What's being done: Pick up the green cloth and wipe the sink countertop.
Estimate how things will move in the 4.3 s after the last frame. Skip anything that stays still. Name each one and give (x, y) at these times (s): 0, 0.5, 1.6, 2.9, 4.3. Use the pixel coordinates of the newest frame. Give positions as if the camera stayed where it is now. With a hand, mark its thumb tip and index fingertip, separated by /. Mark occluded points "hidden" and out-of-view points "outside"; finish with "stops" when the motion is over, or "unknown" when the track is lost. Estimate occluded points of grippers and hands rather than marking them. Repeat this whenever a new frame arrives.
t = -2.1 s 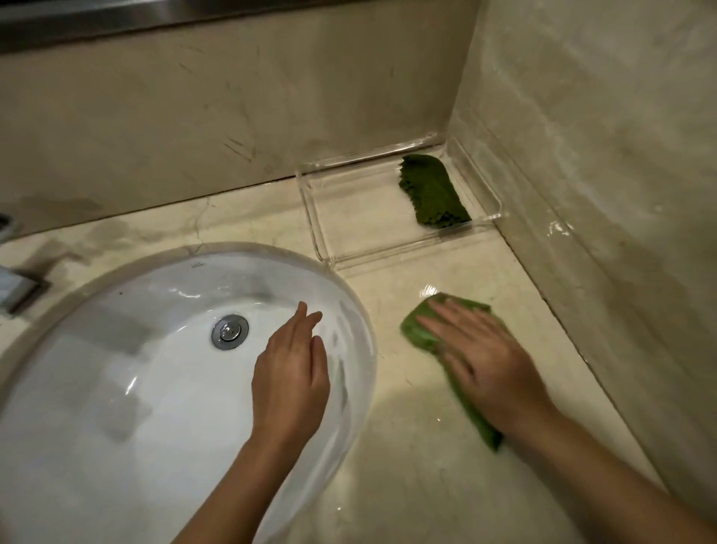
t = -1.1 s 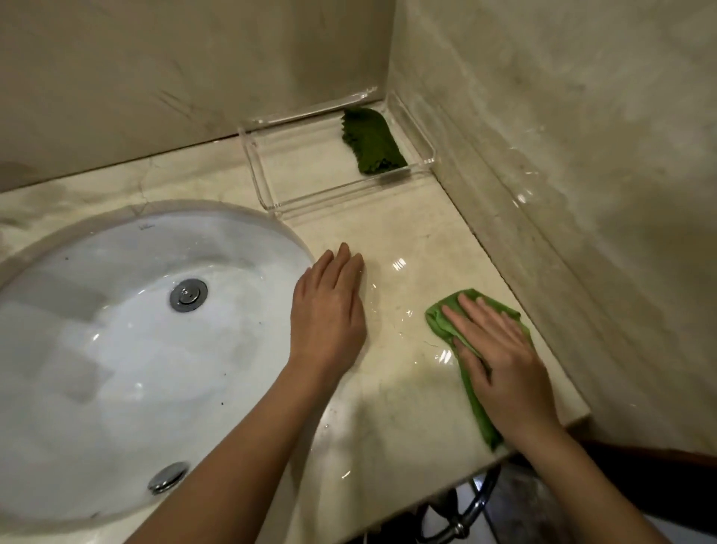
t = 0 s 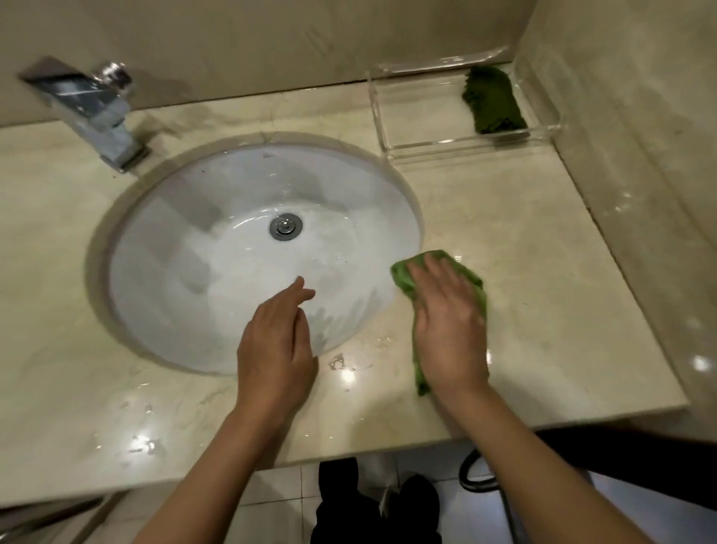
light green cloth: (435, 303) (538, 266) (433, 222) (228, 120) (268, 149)
left hand: (295, 314)/(311, 288) (345, 293)/(358, 268) (363, 272)/(372, 250) (85, 146)/(94, 135) (81, 158)/(81, 150)
right hand: (423, 297)/(415, 268) (554, 237)/(545, 206) (433, 197)/(422, 170) (184, 126)/(178, 116) (265, 127)/(249, 92)

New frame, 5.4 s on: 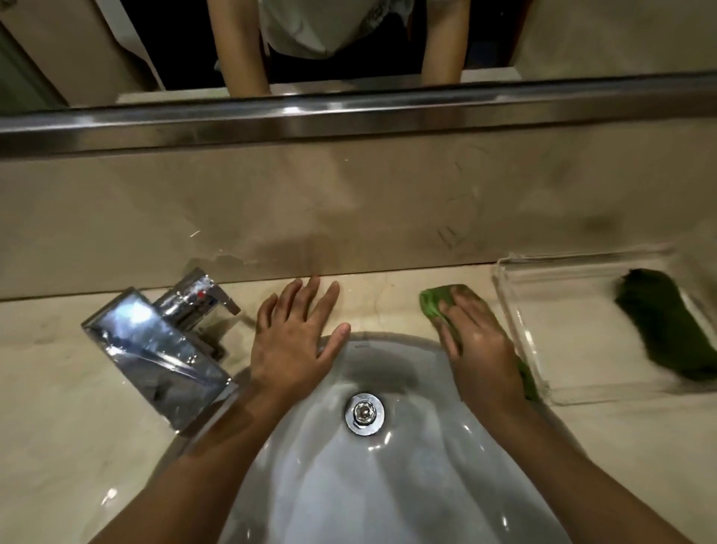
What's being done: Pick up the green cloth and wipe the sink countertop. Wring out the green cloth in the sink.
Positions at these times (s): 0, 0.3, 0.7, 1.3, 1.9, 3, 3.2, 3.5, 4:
light green cloth: (470, 331) (461, 333) (458, 339) (432, 435) (372, 543) (345, 507) (349, 508) (355, 516) (386, 516)
left hand: (343, 323)/(332, 285) (342, 322)/(328, 288) (346, 322)/(328, 287) (381, 444)/(356, 378) (335, 539)/(366, 491) (342, 505)/(322, 512) (361, 540)/outside outside (358, 530)/(351, 496)
right hand: (441, 317)/(443, 303) (435, 328)/(436, 312) (425, 338)/(425, 313) (424, 376)/(413, 367) (348, 466)/(339, 478) (357, 520)/(363, 511) (412, 497)/(389, 497) (382, 482)/(379, 490) (414, 486)/(378, 502)

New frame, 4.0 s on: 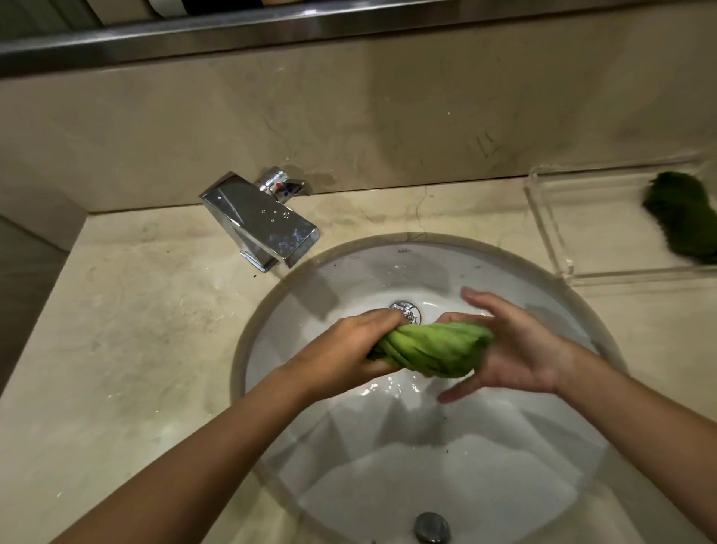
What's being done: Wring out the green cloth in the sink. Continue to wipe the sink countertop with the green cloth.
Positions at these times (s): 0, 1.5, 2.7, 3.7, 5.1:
light green cloth: (431, 348) (431, 356) (418, 357) (400, 343) (167, 337)
left hand: (410, 355)/(403, 336) (458, 389)/(416, 383) (423, 384)/(394, 386) (367, 360)/(357, 329) (64, 361)/(69, 337)
right hand: (458, 305)/(426, 334) (418, 309)/(429, 320) (450, 360)/(450, 353) (416, 343)/(401, 332) (138, 332)/(187, 304)

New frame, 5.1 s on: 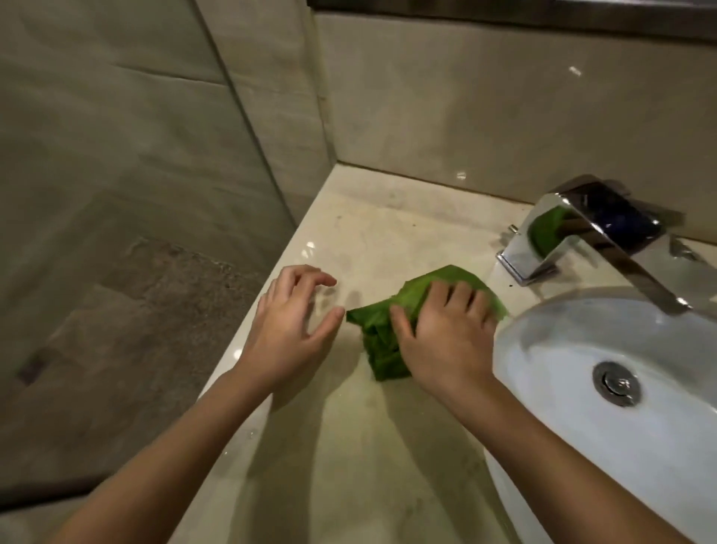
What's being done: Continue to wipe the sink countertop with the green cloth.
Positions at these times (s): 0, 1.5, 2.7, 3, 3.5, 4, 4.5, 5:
light green cloth: (417, 316) (412, 230) (364, 220) (395, 226) (421, 244) (396, 301) (387, 318) (388, 346)
left hand: (343, 308)/(336, 282) (338, 217)/(338, 202) (296, 240)/(297, 220) (295, 244)/(297, 223) (298, 242)/(299, 222) (299, 241)/(300, 222) (276, 327)/(286, 294) (275, 325)/(284, 291)
right hand: (401, 303)/(438, 289) (390, 206)/(414, 184) (329, 202)/(329, 177) (366, 208)/(358, 188) (390, 222)/(395, 201) (369, 286)/(364, 259) (349, 293)/(361, 256) (351, 347)/(356, 293)

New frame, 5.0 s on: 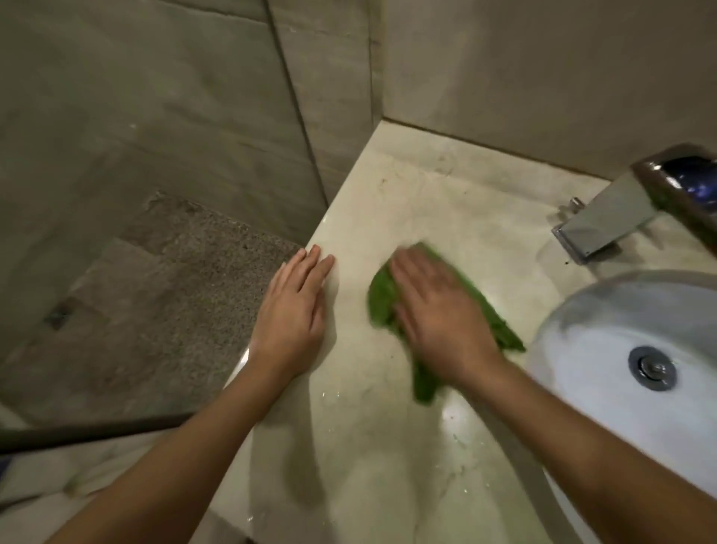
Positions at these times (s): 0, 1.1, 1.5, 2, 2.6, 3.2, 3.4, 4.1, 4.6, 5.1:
light green cloth: (431, 317) (458, 355) (369, 406) (391, 444) (357, 406) (282, 431) (294, 494) (494, 535) outside outside
left hand: (320, 289)/(326, 256) (276, 368)/(275, 326) (262, 385)/(260, 341) (252, 386)/(259, 343) (137, 425)/(164, 387) (140, 437)/(165, 396) (162, 426)/(187, 384) (308, 405)/(321, 365) (310, 408)/(323, 363) (312, 411)/(322, 368)
right hand: (394, 316)/(401, 261) (421, 346)/(424, 296) (321, 419)/(312, 359) (348, 461)/(334, 400) (307, 396)/(309, 338) (228, 424)/(233, 364) (252, 519)/(241, 455) (442, 517)/(426, 449) outside/(467, 515) outside/(421, 520)

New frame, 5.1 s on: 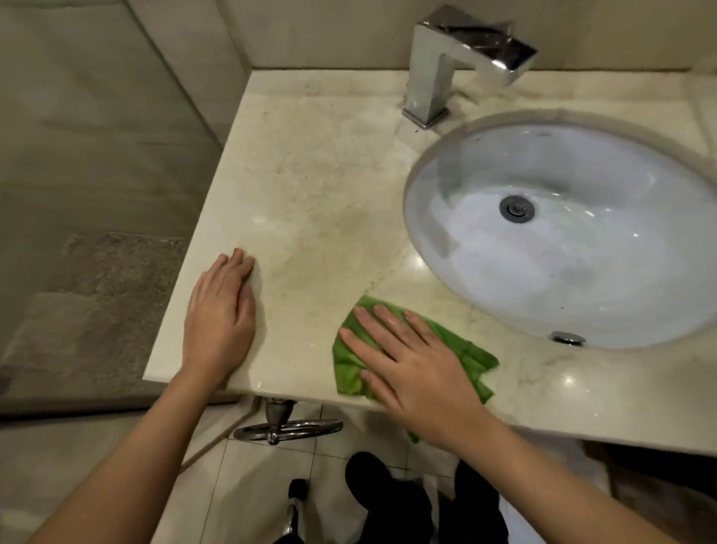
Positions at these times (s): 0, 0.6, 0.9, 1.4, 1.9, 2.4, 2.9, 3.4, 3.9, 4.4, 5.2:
light green cloth: (403, 359) (489, 381) (530, 363) (638, 387) (715, 397) outside outside outside outside outside outside
left hand: (247, 285)/(250, 258) (346, 312)/(341, 281) (401, 312)/(398, 275) (404, 315)/(399, 277) (592, 346)/(595, 306) outside outside outside outside outside (701, 198)/(685, 188)
right hand: (365, 367)/(350, 326) (449, 394)/(429, 349) (482, 339)/(473, 297) (589, 378)/(570, 334) (674, 398)/(650, 349) outside outside outside outside outside outside

